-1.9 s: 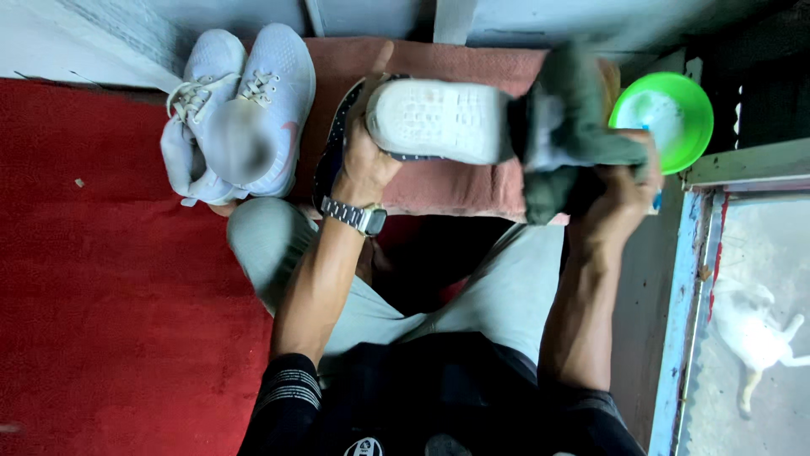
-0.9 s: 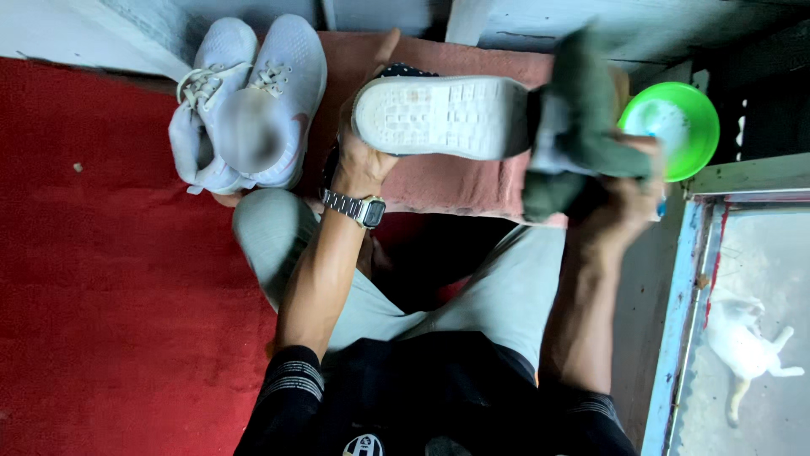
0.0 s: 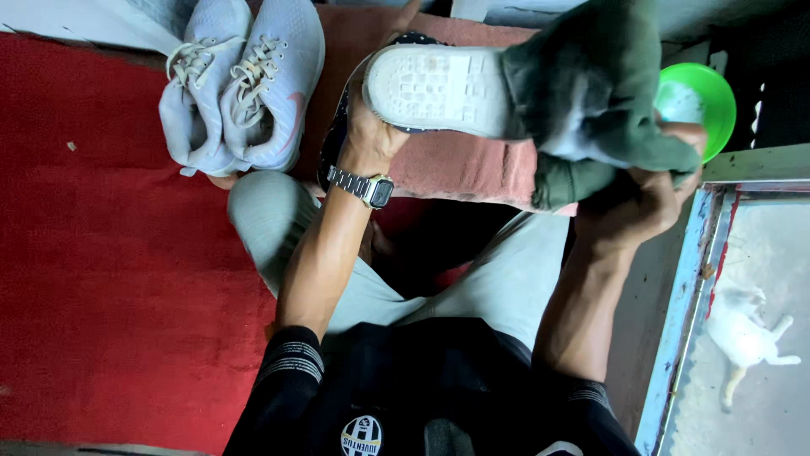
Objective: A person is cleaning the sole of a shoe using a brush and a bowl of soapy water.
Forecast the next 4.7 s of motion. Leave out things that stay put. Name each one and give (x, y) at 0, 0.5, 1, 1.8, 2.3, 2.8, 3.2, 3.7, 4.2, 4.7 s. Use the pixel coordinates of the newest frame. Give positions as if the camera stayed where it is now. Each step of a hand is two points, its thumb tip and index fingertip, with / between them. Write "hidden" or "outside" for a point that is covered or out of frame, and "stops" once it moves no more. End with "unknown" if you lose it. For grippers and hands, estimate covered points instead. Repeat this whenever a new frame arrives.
navy polka-dot shoe with white sole: (456, 90) (454, 101) (449, 104) (454, 111) (467, 96) (444, 97) (455, 98) (428, 78) (440, 79) (422, 79)
dark green cloth: (592, 108) (518, 107) (573, 116) (510, 151) (489, 175) (538, 176) (530, 140) (567, 150) (502, 171) (593, 137)
left hand: (400, 57)/(423, 16) (412, 50)/(414, 1) (418, 53)/outside (451, 65)/outside (456, 65)/outside (401, 46)/outside (409, 50)/outside (356, 39)/outside (369, 35)/outside (350, 42)/outside
right hand: (633, 152)/(650, 163) (540, 144)/(545, 123) (618, 145)/(632, 145) (552, 175)/(545, 152) (535, 191)/(510, 171) (593, 189)/(583, 165) (551, 160)/(555, 139) (616, 178)/(635, 153) (537, 175)/(543, 150) (623, 158)/(647, 106)

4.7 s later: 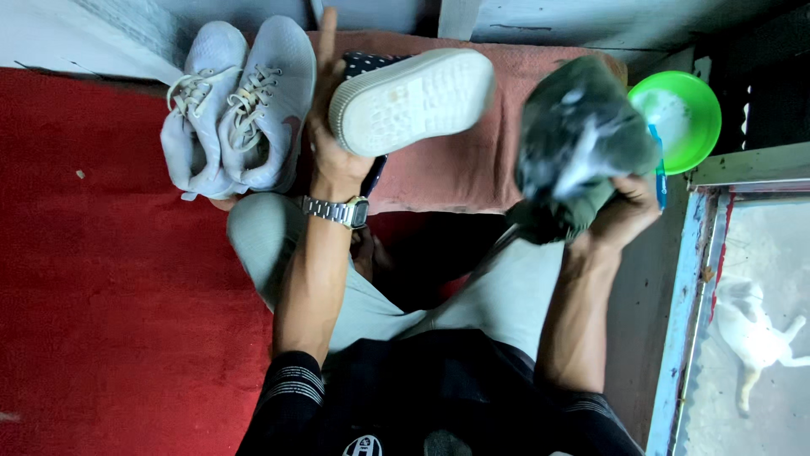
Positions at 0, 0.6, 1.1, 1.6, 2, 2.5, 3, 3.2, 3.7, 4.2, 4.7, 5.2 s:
navy polka-dot shoe with white sole: (410, 101) (410, 104) (411, 106) (415, 109) (412, 110) (434, 126) (432, 124) (433, 122) (431, 126) (440, 137) stops
dark green cloth: (580, 149) (560, 136) (585, 122) (560, 132) (560, 140) stops
blue toothbrush: (659, 165) (659, 165) (659, 165) (659, 165) (659, 165) (659, 165) (659, 165) (659, 165) (662, 160) (662, 156) (682, 154) (662, 146)
left hand: (339, 72)/(329, 17) (346, 72)/(328, 21) (347, 73)/(330, 21) (355, 76)/(336, 23) (351, 77)/(333, 26) (376, 89)/(377, 46) (362, 85)/(380, 77) (353, 88)/(381, 82) (360, 81)/(385, 75) (384, 82)/(410, 65) (383, 85)/(403, 72) (380, 90)/(403, 77)
right hand: (609, 169)/(630, 118) (598, 158)/(593, 142) (609, 142)/(607, 120) (600, 168)/(607, 139) (592, 181)/(584, 191) (593, 196)/(600, 196) (578, 198)/(594, 191) (575, 198)/(593, 189) (666, 179)/(698, 169) (675, 176)/(668, 171) (680, 185)/(695, 171) (684, 195)/(679, 160)

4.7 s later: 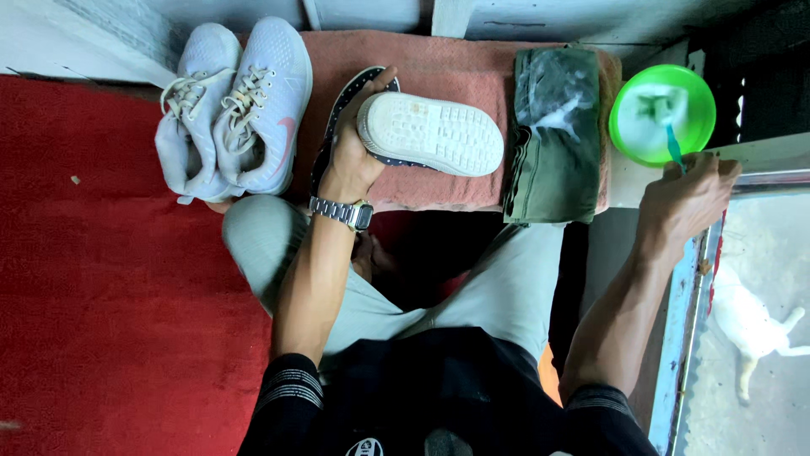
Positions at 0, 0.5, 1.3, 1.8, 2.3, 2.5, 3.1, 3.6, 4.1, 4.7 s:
blue toothbrush: (675, 148) (654, 140) (650, 140) (637, 144) (638, 141) (652, 132) (645, 139) (541, 156) (486, 149) (484, 150)
left hand: (374, 85)/(395, 71) (372, 89)/(394, 76) (368, 85)/(392, 73) (378, 86)/(396, 65) (374, 93)/(387, 64) (387, 106)/(385, 69) (392, 117)/(383, 77) (372, 92)/(387, 83) (368, 91)/(382, 82) (361, 97)/(374, 84)
right hand: (673, 179)/(687, 164) (677, 189)/(672, 154) (675, 184)/(665, 152) (648, 182)/(644, 165) (650, 176)/(648, 163) (656, 175)/(658, 159) (647, 180)/(651, 162) (547, 192)/(537, 183) (492, 187)/(494, 182) (491, 188)/(492, 181)

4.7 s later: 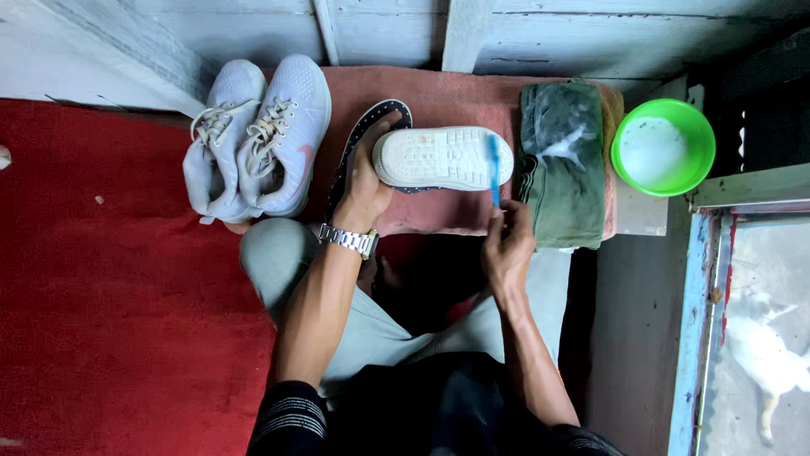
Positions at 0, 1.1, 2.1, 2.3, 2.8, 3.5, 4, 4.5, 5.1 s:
blue toothbrush: (494, 175) (493, 176) (478, 187) (483, 186) (470, 190) (477, 193) (494, 187) (505, 186) (498, 192)
left hand: (378, 125)/(391, 113) (381, 129)/(394, 115) (401, 153)/(385, 126) (396, 151)/(387, 127) (373, 128)/(388, 117) stops
right hand: (501, 211)/(501, 204) (498, 214)/(498, 210) (480, 222)/(480, 216) (483, 222)/(484, 217) (472, 225)/(467, 210) (475, 229)/(475, 217) (494, 218)/(491, 210) (504, 220)/(499, 212) (496, 226)/(492, 216)

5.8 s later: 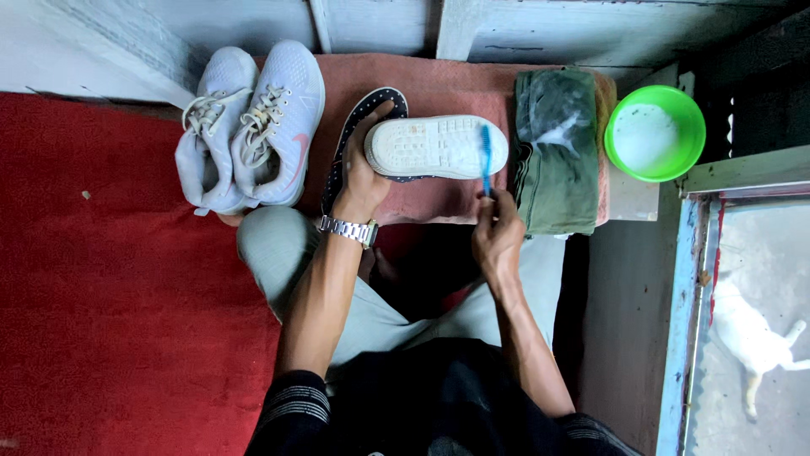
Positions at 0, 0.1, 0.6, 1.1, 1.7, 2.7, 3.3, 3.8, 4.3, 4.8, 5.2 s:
blue toothbrush: (486, 165) (501, 165) (491, 161) (492, 164) (507, 173) (514, 181) (490, 157) (460, 157) (468, 159) (477, 163) (470, 161)
left hand: (395, 132)/(390, 109) (395, 137)/(386, 113) (390, 139)/(389, 115) (391, 136)/(390, 112) (383, 135)/(389, 113) (395, 142)/(383, 114) (390, 142)/(384, 118) (388, 140)/(387, 113) (375, 127)/(387, 108) (383, 131)/(390, 111) (383, 132)/(390, 111)
right hand: (486, 198)/(481, 192) (500, 198)/(493, 197) (492, 192)/(485, 192) (492, 196)/(486, 196) (504, 203)/(494, 203) (509, 209)/(497, 214) (491, 190)/(479, 191) (463, 196)/(458, 191) (471, 195)/(464, 191) (479, 199)/(470, 197) (469, 199)/(462, 198)

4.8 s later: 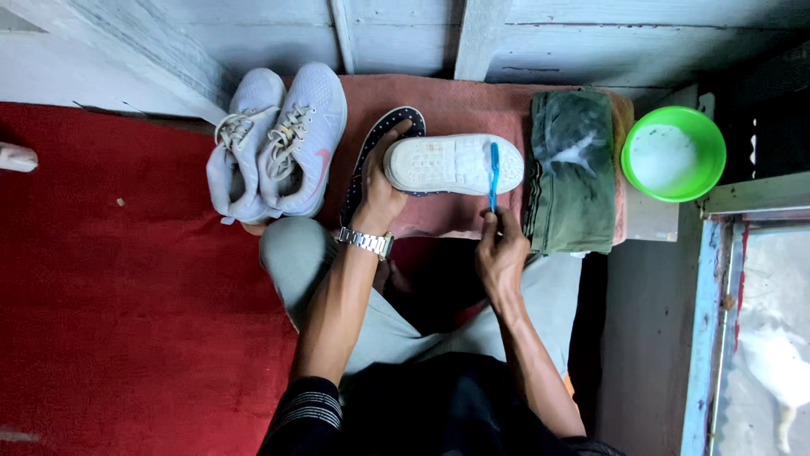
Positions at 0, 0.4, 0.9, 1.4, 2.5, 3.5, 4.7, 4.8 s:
blue toothbrush: (494, 179) (486, 177) (451, 176) (469, 184) (450, 178) (426, 181) (434, 176) (449, 173)
right hand: (494, 214)/(486, 212) (485, 214)/(478, 212) (457, 216)/(450, 214) (471, 221)/(465, 217) (453, 218)/(449, 214) (434, 222)/(427, 220) (444, 216)/(439, 215) (455, 214)/(451, 211)

